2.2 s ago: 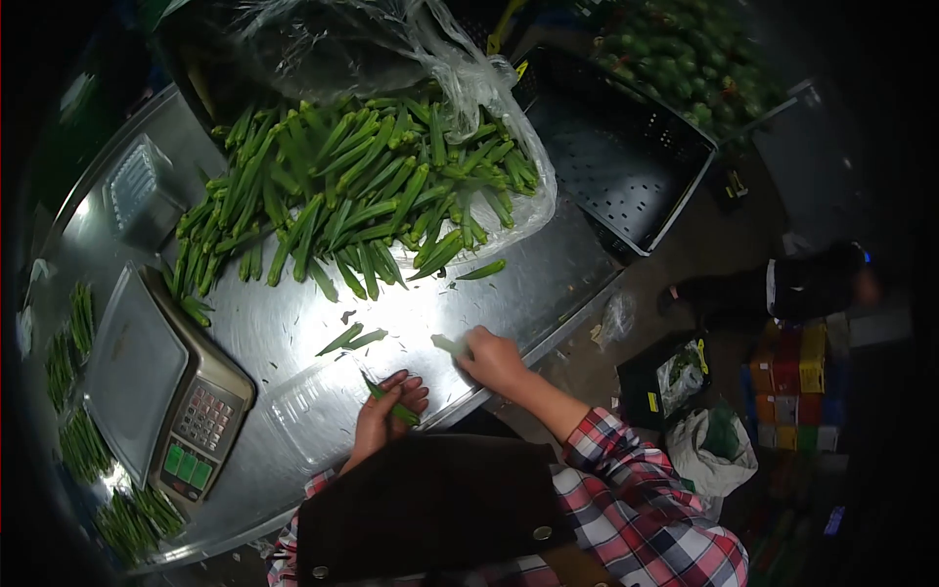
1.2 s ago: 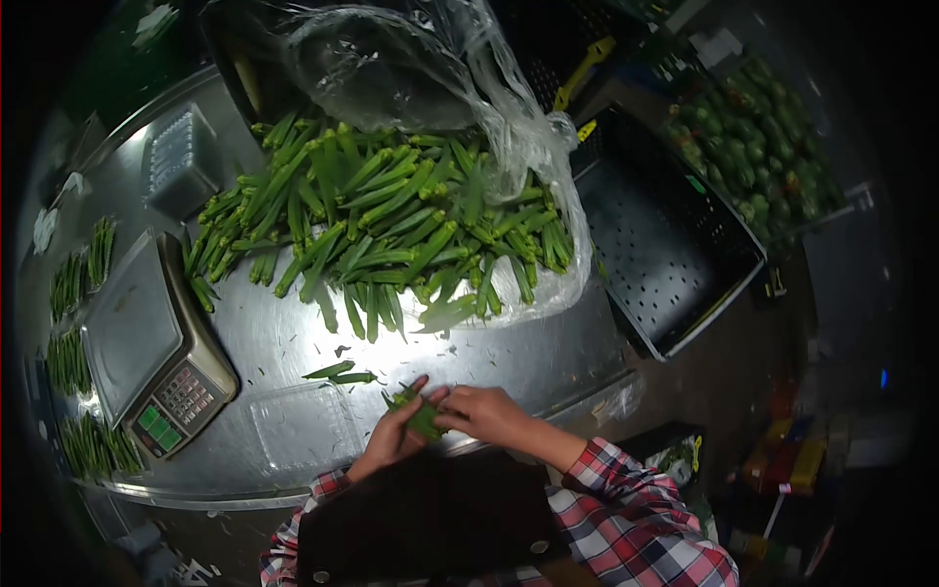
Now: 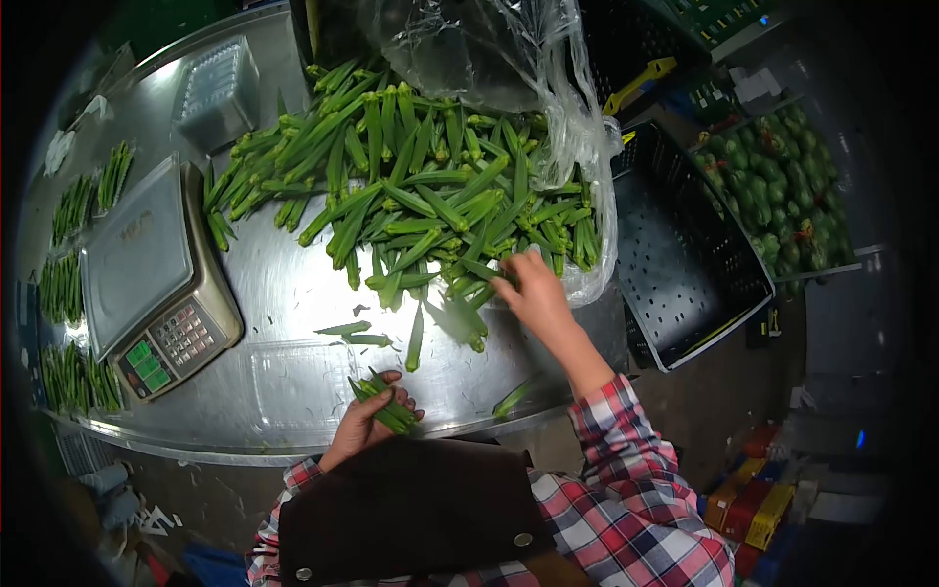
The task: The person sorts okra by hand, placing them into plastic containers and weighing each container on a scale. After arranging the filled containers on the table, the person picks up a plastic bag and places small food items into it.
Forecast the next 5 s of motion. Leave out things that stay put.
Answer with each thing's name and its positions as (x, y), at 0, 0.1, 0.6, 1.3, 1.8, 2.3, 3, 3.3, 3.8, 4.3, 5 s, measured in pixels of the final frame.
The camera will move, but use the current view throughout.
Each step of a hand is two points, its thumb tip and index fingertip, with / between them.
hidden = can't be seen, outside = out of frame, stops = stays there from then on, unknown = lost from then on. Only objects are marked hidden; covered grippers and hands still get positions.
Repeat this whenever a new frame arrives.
bunch of okra: (386, 406) (379, 407) (399, 408) (300, 386) (283, 411) (277, 401) stops
small handful of okra: hidden (468, 288) (453, 319) (472, 318) (294, 391) (287, 383) stops
bunch of okra: hidden hidden hidden hidden hidden hidden (383, 308) (375, 340) (374, 347) (377, 369) (384, 366)
left hand: (385, 391)/(396, 374) (377, 395)/(390, 374) (390, 391)/(404, 371) (314, 407)/(306, 367) (293, 429)/(260, 380) (325, 379)/(336, 354) (352, 322)/(366, 308) (357, 309)/(373, 293) (349, 315)/(364, 301) (346, 339)/(366, 333) (351, 360)/(366, 341)
right hand: (498, 281)/(505, 269) (482, 280)/(492, 267) (460, 344)/(479, 331) (466, 342)/(479, 312) (302, 404)/(295, 376) (404, 320)/(410, 306) (402, 277)/(417, 257) (448, 227)/(464, 219) (407, 232)/(421, 219) (459, 242)/(449, 226) (415, 298)/(395, 274)

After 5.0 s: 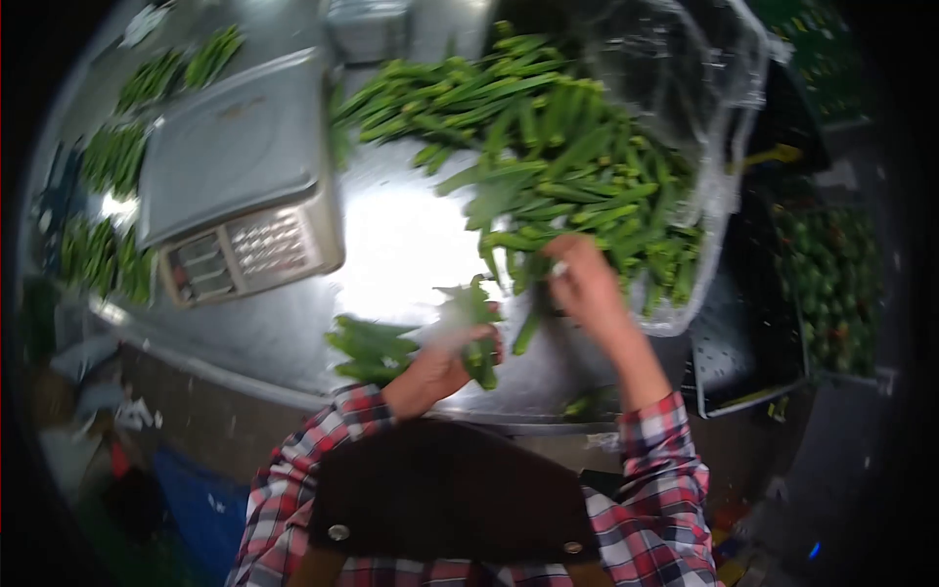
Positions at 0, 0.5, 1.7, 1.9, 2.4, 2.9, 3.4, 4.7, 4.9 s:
clear plastic tray: (384, 352) (384, 352) (384, 352) (384, 352) (384, 352) (379, 325) (263, 165) stops
bunch of okra: (477, 340) (397, 354) (387, 340) (387, 340) (387, 340) hidden hidden hidden hidden
left hand: (484, 331)/(497, 315) (382, 404)/(393, 349) (381, 347)/(375, 309) (364, 336)/(359, 310) (309, 324)/(307, 304) (300, 341)/(283, 304) (278, 361)/(273, 341) (241, 335)/(254, 327) (229, 321)/(242, 312)
right hand: (561, 288)/(550, 259) (521, 274)/(521, 257) (529, 267)/(536, 257) (538, 253)/(544, 243) (433, 361)/(445, 346) (462, 342)/(462, 341) (381, 226)/(384, 209) (300, 158)/(317, 131) (339, 160)/(355, 166)

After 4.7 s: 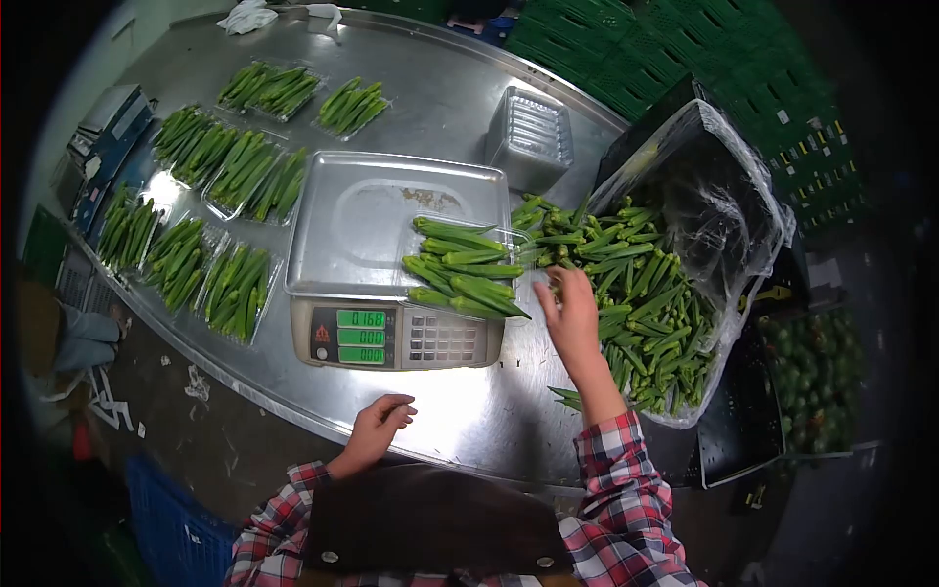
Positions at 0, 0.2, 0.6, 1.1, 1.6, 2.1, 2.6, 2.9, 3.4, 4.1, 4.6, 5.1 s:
clear plastic tray: (467, 269) (467, 269) (467, 269) (441, 278) (189, 251) (153, 136) (131, 96) (119, 105) (117, 98) (117, 98) (117, 98) hidden
clear plastic tray: hidden hidden hidden hidden hidden hidden hidden hidden hidden (534, 129) (570, 205) (454, 424)
left hand: (405, 409)/(413, 402) (399, 395)/(407, 388) (399, 427)/(402, 417) (319, 351)/(348, 343) (152, 261)/(175, 260) (121, 160)/(134, 156) (112, 114)/(121, 110) (119, 110)/(122, 110) (145, 88)/(149, 90) (203, 278)/(213, 292) (364, 370)/(363, 367) (471, 398)/(479, 387)
right hand: (535, 289)/(549, 272) (547, 294)/(543, 297) (541, 300)/(534, 300) (515, 301)/(508, 300) (241, 218)/(253, 220) (252, 214)/(258, 218) (271, 230)/(275, 236) (257, 221)/(263, 228) (284, 224)/(299, 222) (530, 162)/(530, 155) (557, 233)/(565, 228) (495, 447)/(504, 437)

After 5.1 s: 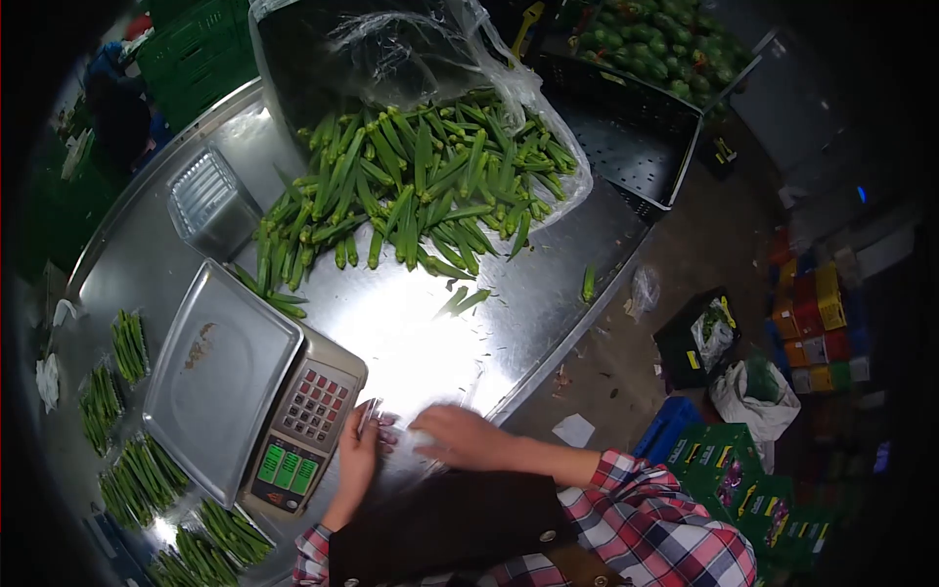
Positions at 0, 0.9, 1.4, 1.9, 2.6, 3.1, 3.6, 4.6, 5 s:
clear plastic tray: (403, 436) (446, 379) stops
bunch of okra: hidden (546, 241) (555, 260) (551, 251) (535, 238) (515, 267) (469, 347) (449, 366) (449, 366)
left hand: (375, 419)/(373, 402) (529, 304)/(532, 303) (535, 283)/(536, 280) (521, 271)/(524, 270) (505, 264)/(503, 260) (512, 323)/(497, 303) (499, 403)/(462, 367) (417, 307)/(397, 297) (397, 280)/(388, 275)
right hand: (422, 440)/(420, 424) (549, 283)/(548, 291) (542, 223)/(534, 217) (544, 237)/(540, 227) (511, 215)/(512, 205) (492, 156)/(482, 148) (468, 348)/(454, 340) (434, 219)/(421, 214) (445, 197)/(438, 180)

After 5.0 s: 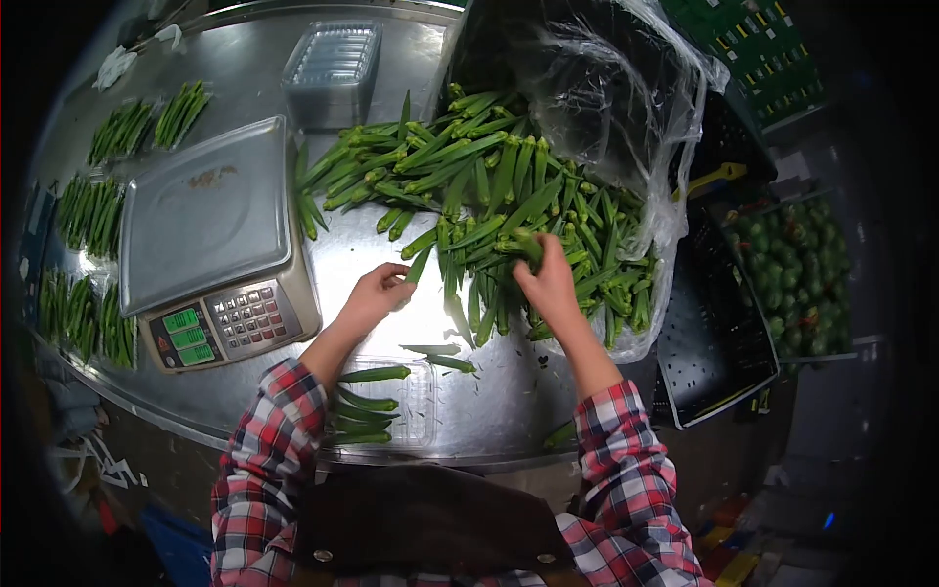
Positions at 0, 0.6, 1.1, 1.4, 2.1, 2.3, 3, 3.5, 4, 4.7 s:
bunch of okra: (417, 269) (439, 321) (421, 345) (376, 345) (367, 397) (366, 391) (362, 384) stops
bunch of okra: hidden hidden hidden hidden hidden hidden (442, 394) (446, 389) (426, 377) (442, 378)
left hand: (411, 291)/(409, 277) (439, 324)/(448, 314) (422, 358)/(429, 333) (391, 371)/(393, 332) (356, 448)/(349, 422) (351, 454)/(357, 445) (438, 357)/(453, 355) (441, 351)/(451, 344) (415, 345)/(422, 334) (435, 355)/(443, 340)
right hand: (517, 262)/(526, 242) (459, 297)/(466, 286) (434, 356)/(439, 326) (516, 289)/(532, 278) (404, 418)/(401, 403) (421, 380)/(419, 368) (482, 337)/(500, 335) (477, 326)/(493, 326) (449, 301)/(470, 299) (497, 352)/(505, 349)

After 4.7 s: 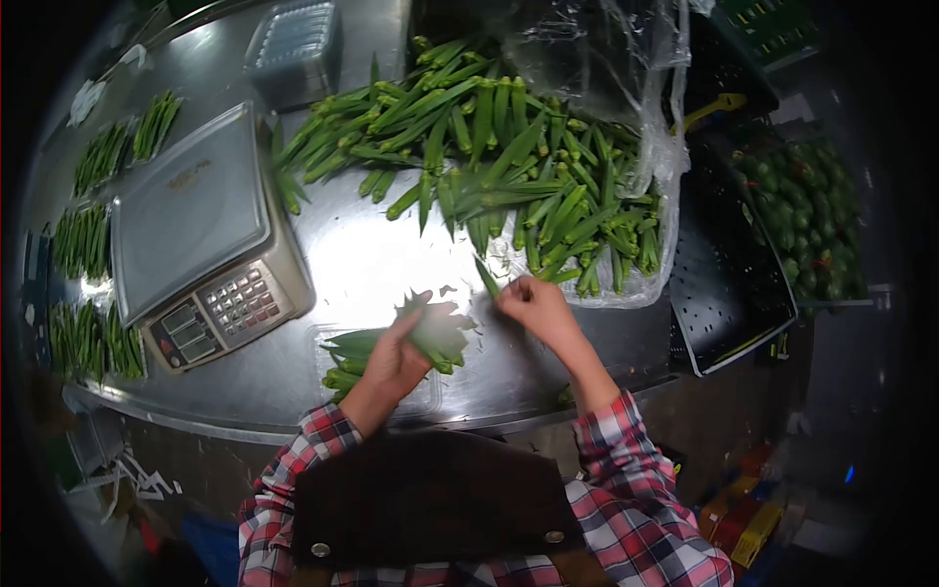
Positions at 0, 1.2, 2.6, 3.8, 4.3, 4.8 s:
clear plastic tray: (376, 367) (353, 358) (157, 219) (194, 219) (205, 218) (228, 209)
left hand: (426, 314)/(435, 298) (295, 392)/(280, 358) (157, 289)/(142, 264) (155, 211)/(157, 195) (156, 243)/(153, 226) (171, 224)/(168, 201)
right hand: (494, 305)/(504, 301) (437, 366)/(438, 362) (218, 191)/(224, 183) (422, 378)/(422, 380) (254, 222)/(279, 209) (296, 209)/(294, 198)

